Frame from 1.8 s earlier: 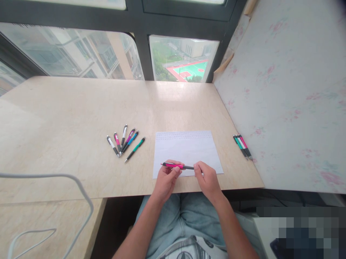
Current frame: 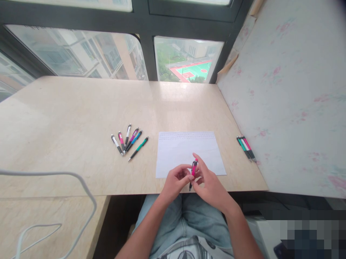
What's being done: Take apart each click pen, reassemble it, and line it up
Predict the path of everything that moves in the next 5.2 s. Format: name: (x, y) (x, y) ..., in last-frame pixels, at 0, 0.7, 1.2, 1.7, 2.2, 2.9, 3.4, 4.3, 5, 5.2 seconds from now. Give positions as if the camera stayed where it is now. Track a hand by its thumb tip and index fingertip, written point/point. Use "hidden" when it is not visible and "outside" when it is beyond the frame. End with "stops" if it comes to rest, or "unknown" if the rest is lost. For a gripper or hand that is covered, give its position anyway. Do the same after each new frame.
pink click pen with black grip: (194, 172) (203, 163) (204, 159) (206, 158) (206, 157) (206, 157) (203, 153) (182, 145) stops
left hand: (195, 176)/(194, 169) (185, 168)/(188, 167) (165, 163)/(169, 158) (170, 168)/(172, 162) (169, 166)/(171, 161) unknown
right hand: (192, 181)/(192, 155) (204, 163)/(213, 149) (206, 159)/(213, 147) (207, 157)/(216, 145) (208, 156)/(216, 145) (206, 156)/(216, 144) (199, 151)/(201, 150) (170, 140)/(174, 147) stops

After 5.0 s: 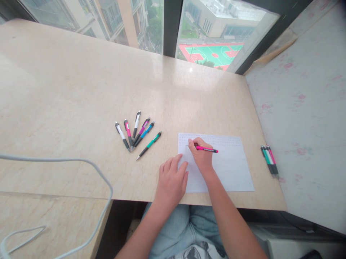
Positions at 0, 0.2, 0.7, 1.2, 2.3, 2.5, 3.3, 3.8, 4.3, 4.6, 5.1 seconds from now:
pink click pen with black grip: (204, 149) (203, 149) (215, 147) (230, 161) (262, 165) (261, 163) (267, 160) (266, 159) (271, 163) stops
green click pen body: (150, 145) (150, 145) (150, 145) (150, 145) (150, 145) (150, 145) (150, 145) (150, 145) (150, 145) (154, 141) (189, 160)
left hand: (185, 172)/(188, 165) (185, 172)/(188, 164) (185, 172)/(188, 164) (182, 170)/(185, 163) (182, 168)/(184, 161) (183, 168)/(184, 161) (183, 169)/(184, 162) (183, 168)/(184, 161) (161, 160)/(163, 152) (152, 149)/(151, 140) (191, 168)/(188, 156)
right hand: (190, 140)/(192, 150) (190, 140)/(192, 150) (201, 137)/(201, 146) (218, 155)/(213, 149) (255, 166)/(253, 164) (257, 167)/(257, 163) (268, 167)/(265, 166) (270, 168)/(267, 167) (232, 170)/(227, 168) (217, 172)/(215, 167) (224, 173)/(221, 167)

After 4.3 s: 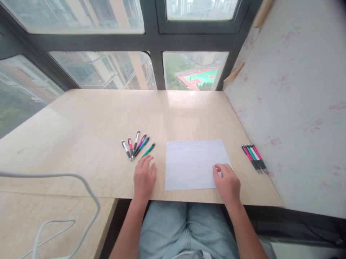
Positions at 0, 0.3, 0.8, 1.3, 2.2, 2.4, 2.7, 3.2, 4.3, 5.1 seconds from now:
green click pen body: (149, 150) (149, 150) (173, 161) (180, 173) (179, 173) (178, 173) (179, 174) (178, 174) (176, 172) (165, 166)
left hand: (153, 164)/(155, 158) (147, 156)/(147, 150) (173, 165)/(174, 158) (187, 174)/(184, 170) (185, 173)/(183, 173) (184, 173)/(182, 172) (185, 174)/(184, 173) (186, 175)/(184, 174) (182, 172)/(181, 171) (171, 167)/(170, 165)
right hand: (216, 168)/(213, 168) (204, 172)/(203, 168) (207, 171)/(204, 167) (199, 173)/(196, 174) (199, 175)/(199, 185) (198, 176)/(197, 183) (200, 174)/(200, 187) (200, 174)/(199, 186) (197, 174)/(195, 179) (183, 153)/(180, 154)

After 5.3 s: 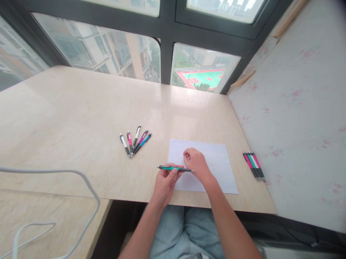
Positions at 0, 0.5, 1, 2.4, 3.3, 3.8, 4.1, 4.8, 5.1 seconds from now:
green click pen body: (171, 168) (172, 168) (174, 170) (176, 169) (183, 174) stops
black rubber pen grip: hidden hidden (191, 172) (193, 155) stops
black lower pen barrel tube: hidden hidden hidden (194, 172) (200, 178) (200, 178) (202, 179) stops
left hand: (178, 169)/(176, 166) (179, 169)/(177, 167) (182, 172)/(180, 169) (182, 171)/(182, 168) (190, 175)/(188, 173) stops
right hand: (187, 157)/(184, 158) (189, 154)/(187, 154) (197, 169)/(191, 171) (202, 160)/(194, 167) (203, 176)/(200, 179) (203, 178)/(200, 182) (201, 181)/(200, 175) (204, 177)/(201, 180) (206, 180)/(203, 180)

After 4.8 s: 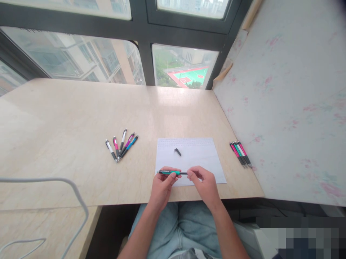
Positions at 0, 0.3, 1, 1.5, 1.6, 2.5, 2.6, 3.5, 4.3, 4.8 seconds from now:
black lower pen barrel tube: (185, 173) (186, 172) (189, 173) (188, 174) (189, 174) (183, 152) stops
thin pen ink refill: hidden hidden (180, 173) (180, 173) (180, 173) (182, 172) (181, 171) (182, 171) (187, 176) (191, 156)
left hand: (176, 173)/(175, 172) (175, 172)/(173, 171) (170, 173)/(169, 171) (170, 172)/(169, 170) (169, 172)/(168, 170) (171, 171)/(169, 170) (171, 171)/(169, 170) (172, 172)/(169, 170) (179, 174)/(176, 172) (175, 172)/(172, 170)
right hand: (189, 172)/(188, 176) (191, 174)/(188, 175) (195, 173)/(193, 174) (194, 176)/(191, 176) (196, 176)/(194, 177) (186, 153)/(185, 156) (186, 153)/(186, 157) (200, 164)/(197, 165) (192, 177)/(189, 181) (195, 160)/(193, 162)

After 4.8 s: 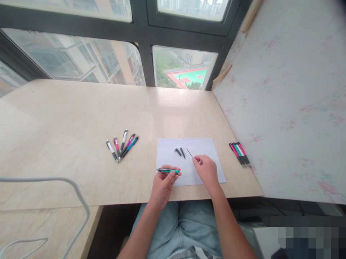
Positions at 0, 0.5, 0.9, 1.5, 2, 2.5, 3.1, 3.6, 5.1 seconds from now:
green click pen body: (169, 170) (171, 173) (175, 174) (170, 169) (169, 169) (169, 169) (170, 169) (170, 169) (193, 155)
left hand: (175, 172)/(173, 170) (179, 174)/(176, 171) (183, 177)/(181, 173) (175, 171)/(173, 166) (173, 171)/(172, 167) (173, 171)/(172, 167) (175, 171)/(173, 167) (175, 172)/(173, 168) (180, 177)/(180, 173)
right hand: (195, 160)/(193, 161) (182, 172)/(179, 174) (185, 173)/(182, 175) (197, 164)/(195, 168) (193, 152)/(190, 158) (192, 161)/(188, 162) (190, 153)/(187, 153) (187, 166)/(183, 167) (197, 163)/(196, 165)

